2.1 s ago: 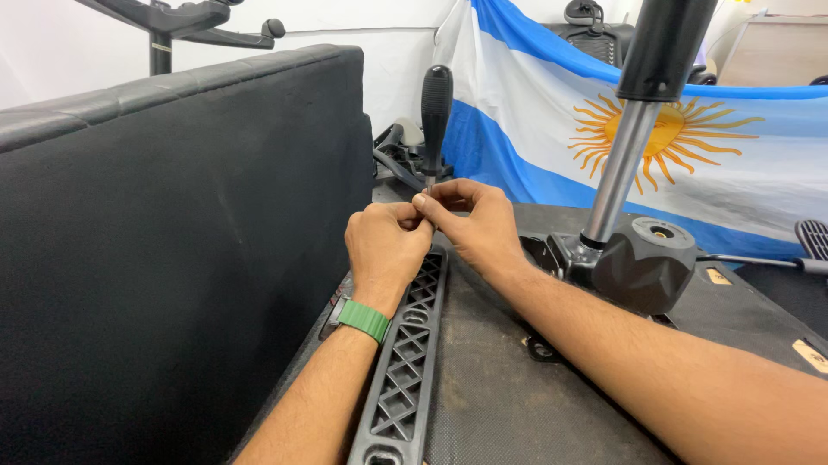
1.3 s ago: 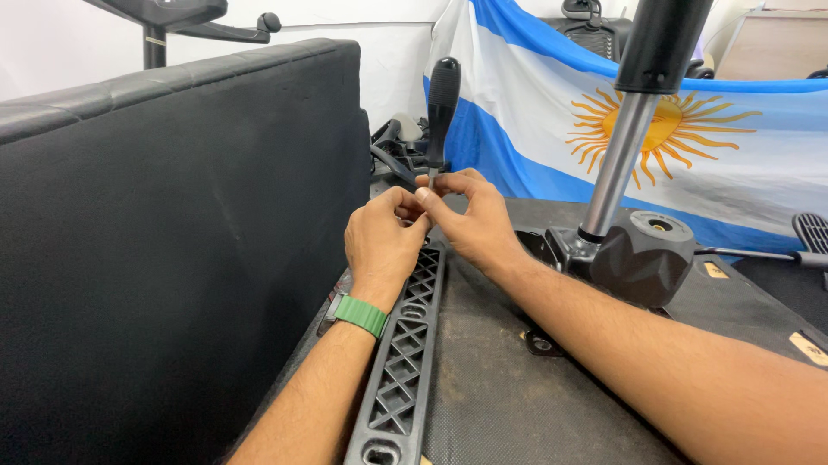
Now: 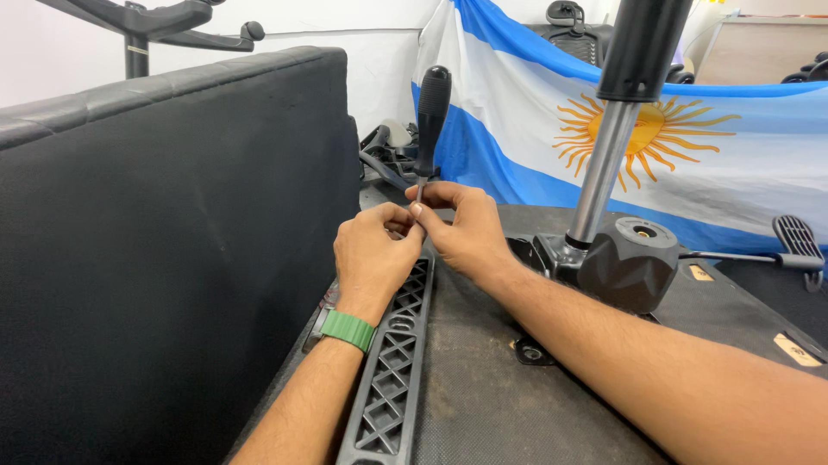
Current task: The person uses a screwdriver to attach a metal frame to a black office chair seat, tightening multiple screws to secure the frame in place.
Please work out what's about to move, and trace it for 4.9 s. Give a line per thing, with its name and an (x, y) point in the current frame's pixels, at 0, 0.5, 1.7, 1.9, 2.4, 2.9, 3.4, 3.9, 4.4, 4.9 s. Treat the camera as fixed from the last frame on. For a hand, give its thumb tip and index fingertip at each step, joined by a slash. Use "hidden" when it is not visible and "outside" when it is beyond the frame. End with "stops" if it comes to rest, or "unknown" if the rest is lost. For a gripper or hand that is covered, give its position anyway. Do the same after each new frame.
black-handled screwdriver: (427, 146) (427, 144) (431, 145) (425, 142) (431, 143) (439, 147) (458, 147) stops
left hand: (420, 219)/(411, 224) (421, 222)/(406, 229) (421, 226)/(410, 222) (417, 223)/(408, 227) (405, 246)/(405, 236) (414, 244)/(406, 236) (416, 242)/(409, 233) (413, 246)/(412, 236) (408, 244)/(411, 236) (415, 241)/(409, 236)
right hand: (416, 206)/(413, 197) (411, 206)/(411, 193) (418, 202)/(414, 177) (408, 210)/(409, 186) (417, 210)/(414, 176) (415, 196)/(413, 178) (422, 192)/(433, 171) (425, 191)/(430, 169) (426, 190)/(433, 188) (425, 191)/(430, 170)

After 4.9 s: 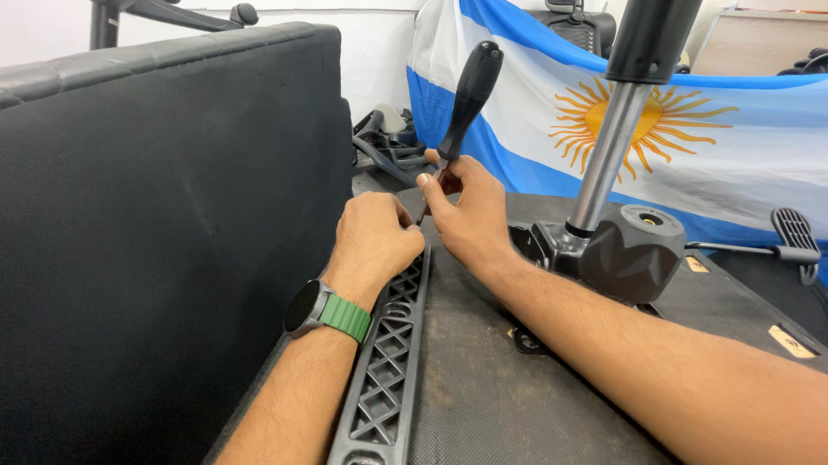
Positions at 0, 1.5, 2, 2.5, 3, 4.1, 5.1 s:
black-handled screwdriver: (457, 130) (464, 133) (464, 133) (466, 133) (463, 132) (433, 137) (405, 169)
small metal screw: hidden (417, 239) (415, 240) (413, 242) hidden (409, 200) hidden
left hand: (411, 230)/(405, 224) (420, 234)/(402, 231) (401, 236)/(410, 228) (414, 234)/(406, 228) (404, 235)/(410, 224) (401, 181)/(400, 192) (441, 256)/(362, 216)
right hand: (424, 178)/(428, 156) (429, 178)/(433, 155) (430, 179)/(434, 159) (430, 180)/(435, 159) (428, 180)/(433, 157) (414, 182)/(430, 192) (424, 197)/(413, 209)

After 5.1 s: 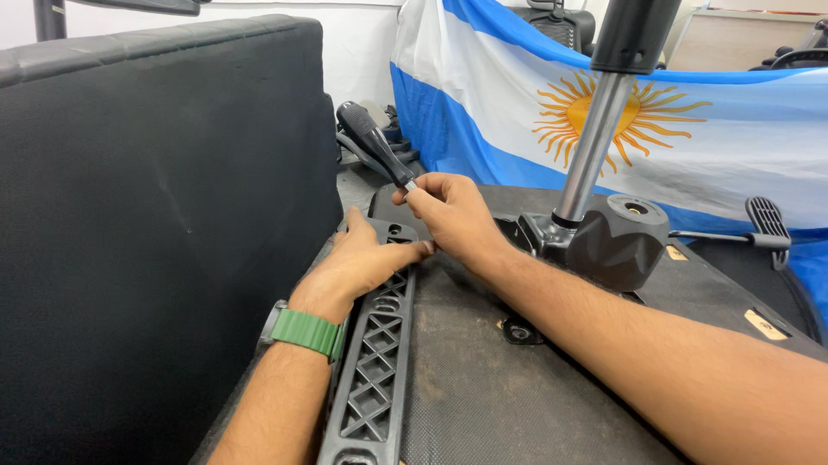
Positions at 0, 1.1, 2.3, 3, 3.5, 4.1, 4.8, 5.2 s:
black-handled screwdriver: (392, 165) (417, 193) (437, 177) (441, 183) (437, 185) (442, 185) stops
plastic armrest with lattice frame: (376, 346) (380, 353) (310, 361) (319, 393) (304, 408) (314, 428) (318, 464) hidden
left hand: (429, 253)/(350, 213) (426, 300)/(390, 301) (346, 275)/(305, 283) (346, 390)/(313, 379) (345, 422)/(306, 389) (344, 450)/(315, 442) (359, 464)/(330, 455) (346, 457)/(323, 456)
right hand: (412, 194)/(400, 206) (444, 232)/(430, 233) (431, 209)/(451, 233) (434, 211)/(453, 238) (431, 210)/(452, 235) (436, 210)/(464, 236) stops

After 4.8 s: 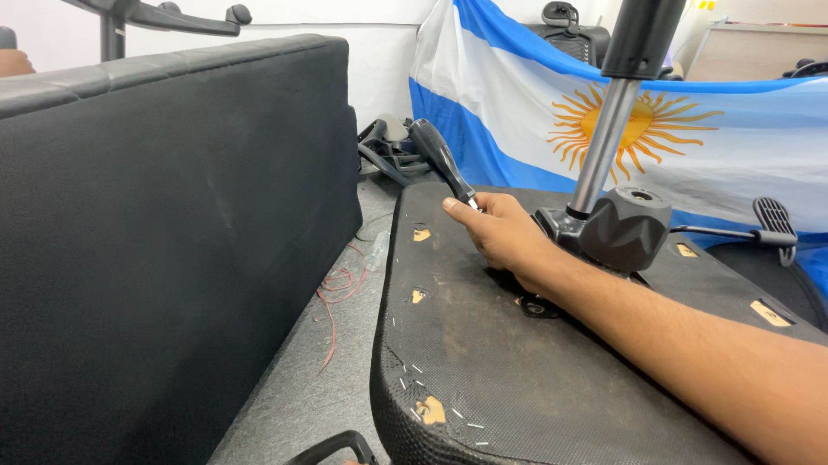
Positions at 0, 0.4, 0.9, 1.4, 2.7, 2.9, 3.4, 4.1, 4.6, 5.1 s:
black-handled screwdriver: (453, 177) (456, 178) (451, 173) (497, 136) (789, 190) (814, 201) outside outside outside outside
left hand: (373, 448)/(345, 439) (361, 439)/(339, 438) (357, 416)/(344, 426) (380, 151)/(392, 161) (795, 213)/(764, 215) (827, 223)/(785, 221) outside outside outside outside
right hand: (447, 203)/(468, 225) (450, 204)/(468, 226) (452, 193)/(469, 222) (490, 173)/(497, 189) (819, 208)/(743, 230) (816, 237)/(766, 241) outside outside outside outside

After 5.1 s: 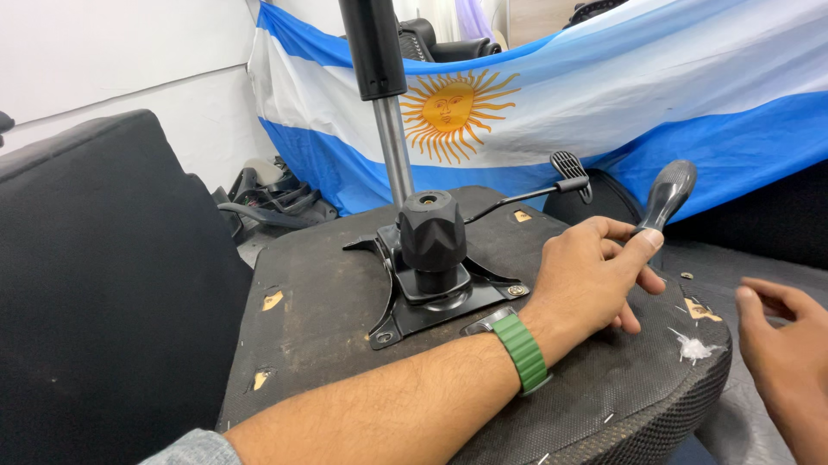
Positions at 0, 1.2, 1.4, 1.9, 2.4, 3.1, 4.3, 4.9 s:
black-handled screwdriver: (653, 220) (622, 212) (604, 209) (605, 208) (603, 194) (602, 189) (531, 142) (512, 157)
black office chair seat with base: (453, 323) (471, 305) (463, 302) (453, 306) (448, 300) (434, 281) (411, 243) (408, 262)
left hand: (656, 235)/(640, 242) (430, 388)/(451, 345) (366, 410)/(387, 353) (223, 445)/(283, 386) (192, 457)/(255, 400) outside/(151, 366) (231, 185)/(249, 231) (248, 208)/(248, 235)
right hand: (750, 293)/(754, 290) (601, 202)/(595, 220) (587, 205)/(572, 209) (582, 213)/(561, 212) (579, 201)/(565, 210) (636, 186)/(598, 184) (513, 138)/(497, 150) (490, 154)/(482, 166)

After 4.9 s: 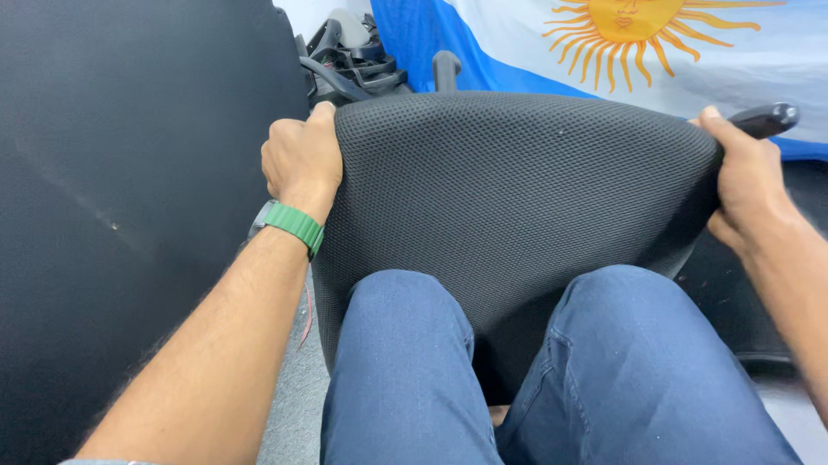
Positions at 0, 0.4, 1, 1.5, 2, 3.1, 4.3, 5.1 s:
black-handled screwdriver: (753, 124) (775, 181) (705, 271) (699, 250) (653, 180) (656, 125) (677, 303) hidden
black office chair seat with base: (505, 226) (506, 235) (508, 239) (497, 226) (474, 174) (479, 159) (479, 170) (485, 167)
left hand: (326, 104)/(318, 142) (334, 115)/(323, 142) (354, 96)/(347, 132) (353, 272)/(330, 255) (348, 170)/(337, 205) (355, 89)/(328, 134) (585, 291)/(562, 182) (550, 296)/(570, 181)
right hand: (713, 109)/(684, 125) (745, 149)/(700, 158) (665, 256)/(677, 256) (654, 235)/(678, 234) (611, 171)/(616, 187) (617, 123)/(632, 139) (653, 307)/(658, 330) (610, 302)/(637, 329)

